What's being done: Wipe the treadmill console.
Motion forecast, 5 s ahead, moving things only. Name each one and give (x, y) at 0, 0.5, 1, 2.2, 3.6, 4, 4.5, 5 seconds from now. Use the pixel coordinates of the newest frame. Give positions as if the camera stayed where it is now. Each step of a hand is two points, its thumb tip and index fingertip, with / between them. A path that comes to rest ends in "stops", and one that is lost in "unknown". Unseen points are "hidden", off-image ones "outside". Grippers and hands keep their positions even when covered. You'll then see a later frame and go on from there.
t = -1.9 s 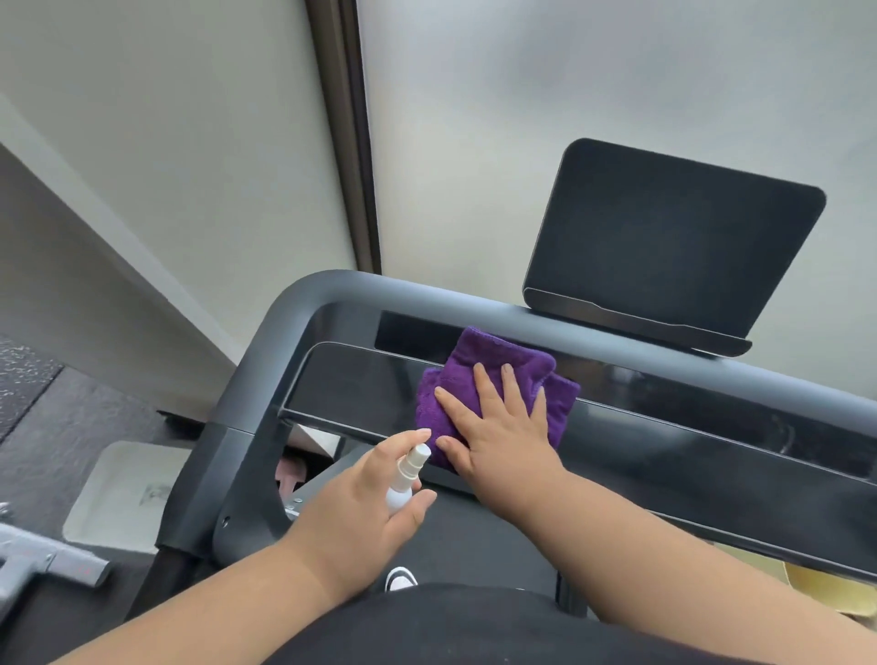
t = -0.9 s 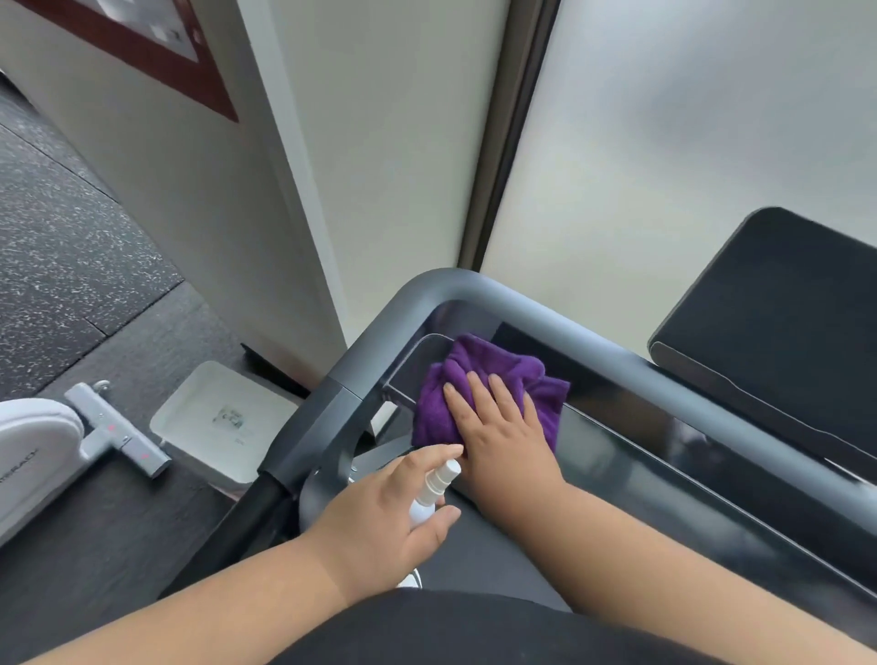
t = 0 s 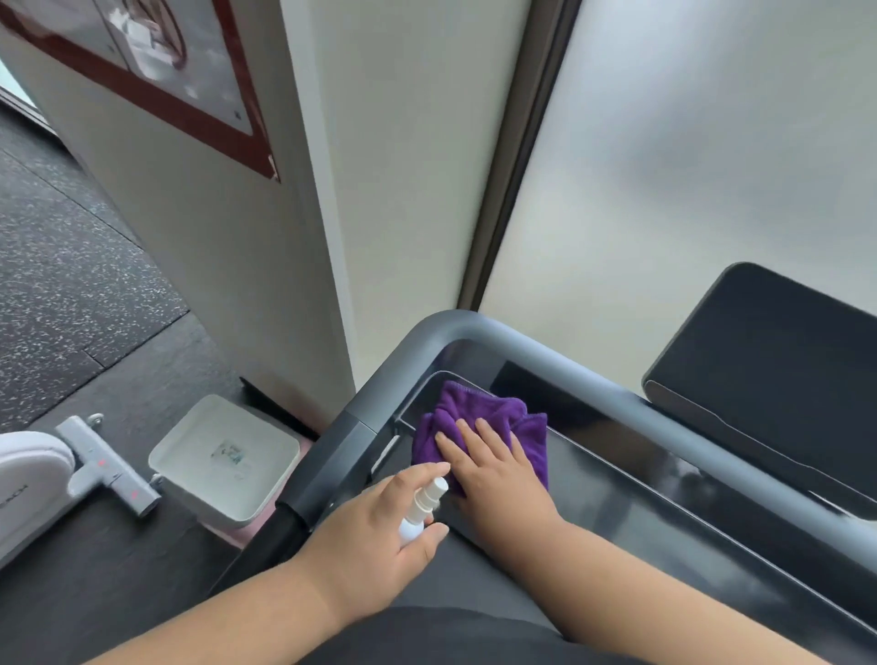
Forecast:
purple cloth: (482, 428) (606, 346) (554, 367) (404, 361) (476, 341) (367, 407) (424, 355) (453, 396)
small white spray bottle: (421, 511) (466, 478) (421, 470) (363, 507) (361, 523) (356, 538) (361, 530) (335, 450)
left hand: (445, 528)/(455, 473) (487, 501)/(503, 439) (446, 490)/(442, 418) (394, 507)/(380, 437) (394, 531)/(390, 453) (388, 541)/(379, 469) (393, 538)/(385, 459) (360, 454)/(345, 407)
right hand: (444, 487)/(439, 426) (586, 370)/(606, 322) (517, 367)/(524, 342) (390, 402)/(364, 368) (457, 354)/(449, 306) (356, 480)/(307, 446) (412, 397)/(383, 355) (463, 391)/(454, 346)

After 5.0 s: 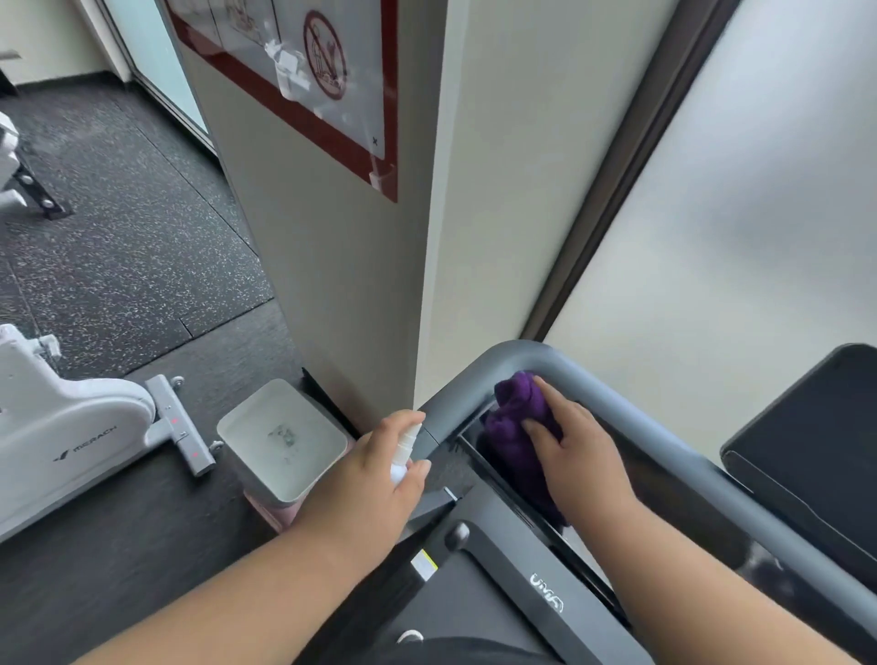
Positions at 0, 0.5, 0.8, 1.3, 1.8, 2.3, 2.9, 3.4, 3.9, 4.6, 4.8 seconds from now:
purple cloth: (518, 425) (465, 570) (487, 569) (551, 567) (593, 563) (602, 384) (523, 373) (397, 445) (420, 427) (525, 370) (522, 373)
small white spray bottle: (403, 452) (411, 433) (441, 403) (507, 358) (575, 374) (504, 481) (436, 514) (446, 539) (413, 546) (448, 529) (446, 529)
left hand: (424, 462)/(419, 415) (418, 443)/(419, 412) (448, 414)/(449, 381) (510, 366)/(508, 342) (582, 384)/(582, 359) (528, 493)/(517, 437) (462, 527)/(465, 472) (468, 553)/(468, 480) (440, 559)/(438, 487) (473, 552)/(477, 479) (470, 549)/(472, 473)
right hand: (528, 422)/(527, 377) (466, 575)/(463, 503) (488, 579)/(484, 507) (550, 580)/(554, 508) (587, 576)/(601, 495) (598, 384)/(603, 357) (528, 386)/(500, 342) (368, 511)/(350, 470) (376, 463)/(369, 436) (524, 373)/(514, 330) (521, 375)/(512, 332)

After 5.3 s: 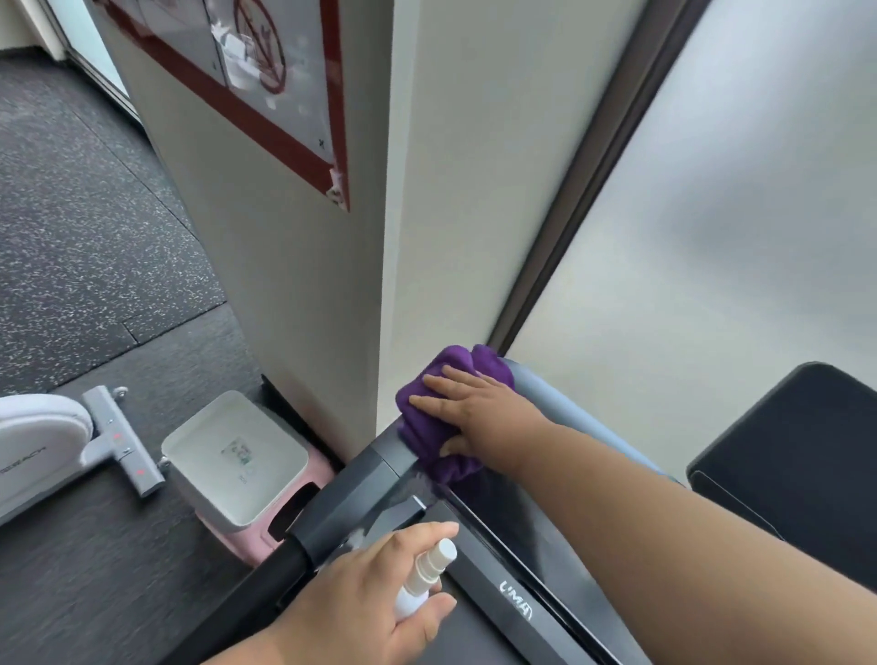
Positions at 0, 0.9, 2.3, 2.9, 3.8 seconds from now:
purple cloth: (449, 404) (559, 428) (662, 649) outside outside
small white spray bottle: (423, 579) (466, 594) (591, 622) outside outside
left hand: (454, 618)/(459, 525) (488, 628)/(514, 543) outside/(659, 583) outside outside
right hand: (440, 443)/(413, 391) (540, 423)/(550, 382) (752, 608)/(683, 593) unknown

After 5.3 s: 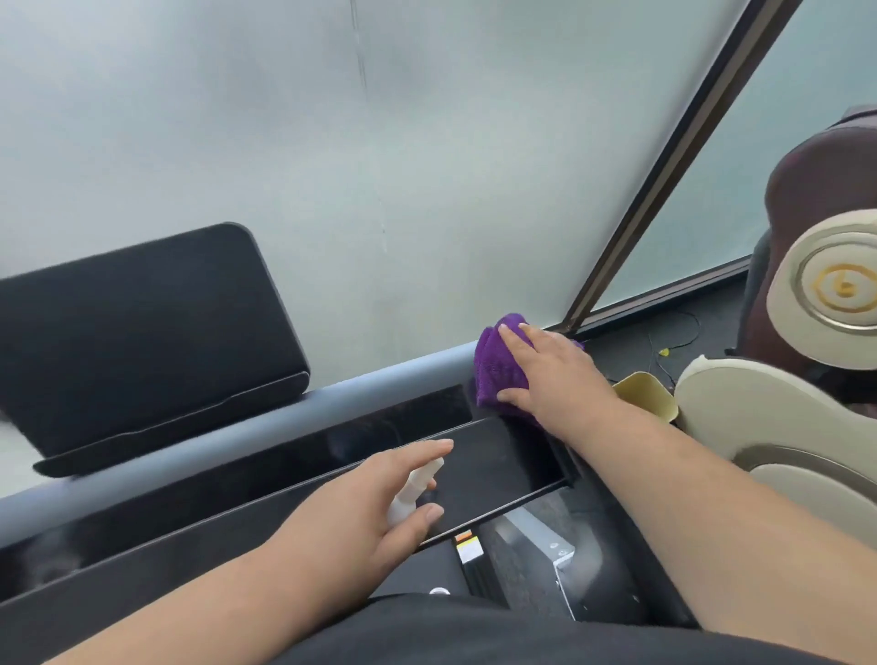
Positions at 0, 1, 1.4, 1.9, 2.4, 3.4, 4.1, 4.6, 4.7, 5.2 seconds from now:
purple cloth: (507, 361) (379, 392) (452, 369) (573, 457) (618, 578) (553, 556) (513, 541) (668, 497) (611, 511) (538, 396)
small white spray bottle: (410, 494) (332, 530) (370, 517) (436, 504) (568, 442) (466, 362) (390, 397) (492, 472) (489, 481) (426, 509)
left hand: (441, 517)/(451, 445) (366, 542)/(364, 465) (400, 535)/(401, 462) (462, 526)/(471, 460) (579, 456)/(596, 418) (468, 369)/(470, 339) (406, 405)/(394, 365) (516, 487)/(522, 434) (511, 496)/(519, 440) (452, 523)/(460, 463)
right hand: (493, 390)/(504, 319) (338, 448)/(331, 369) (433, 395)/(424, 331) (558, 474)/(595, 407) (620, 598)/(630, 511) (560, 594)/(548, 501) (517, 561)/(510, 488) (680, 503)/(688, 451) (617, 520)/(636, 465) (525, 400)/(552, 348)

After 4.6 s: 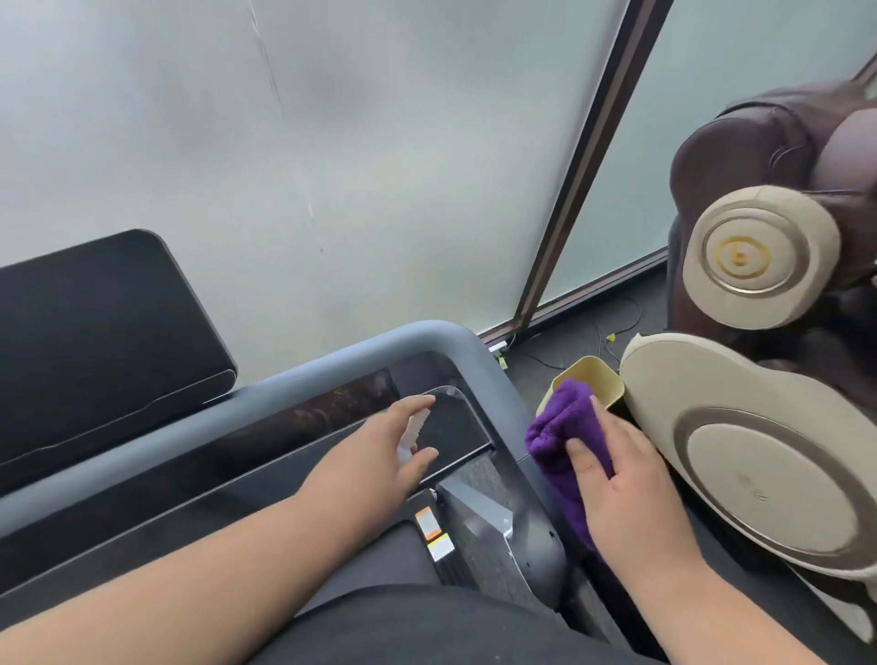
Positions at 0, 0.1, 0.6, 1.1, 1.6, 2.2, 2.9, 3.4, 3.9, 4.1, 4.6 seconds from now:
purple cloth: (566, 439) (527, 462) (461, 371) (307, 385) (392, 344) (400, 340) (420, 346) (478, 397) (477, 399) (515, 459) (490, 416)
small white spray bottle: (410, 436) (405, 443) (343, 471) (275, 483) (240, 494) (248, 484) (300, 485) (323, 488) (364, 482) (426, 464) (415, 449)
left hand: (433, 447)/(434, 398) (428, 455)/(430, 403) (370, 483)/(372, 426) (310, 495)/(296, 422) (273, 496)/(258, 438) (281, 488)/(264, 429) (331, 496)/(327, 435) (352, 504)/(352, 440) (390, 502)/(396, 441) (448, 485)/(461, 429) (436, 471)/(449, 418)
right hand: (574, 441)/(582, 397) (529, 468)/(546, 420) (449, 375)/(471, 327) (274, 415)/(251, 373) (360, 365)/(351, 332) (382, 364)/(375, 340) (408, 373)/(402, 334) (472, 407)/(484, 367) (474, 405)/(488, 357) (512, 472)/(531, 415) (485, 422)/(503, 374)

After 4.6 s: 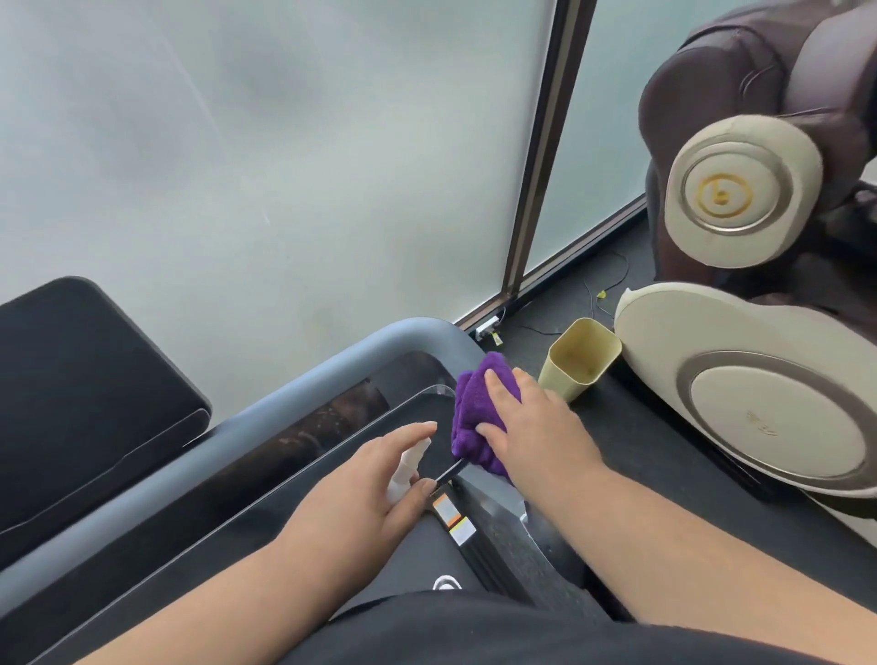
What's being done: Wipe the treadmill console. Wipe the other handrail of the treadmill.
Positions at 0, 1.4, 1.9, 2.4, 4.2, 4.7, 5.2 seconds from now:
purple cloth: (484, 411) (568, 605) outside hidden hidden hidden hidden
small white spray bottle: (406, 469) outside outside hidden hidden hidden hidden
left hand: (432, 487)/(437, 430) outside unknown
right hand: (479, 419)/(491, 364) (573, 629)/(605, 566) unknown

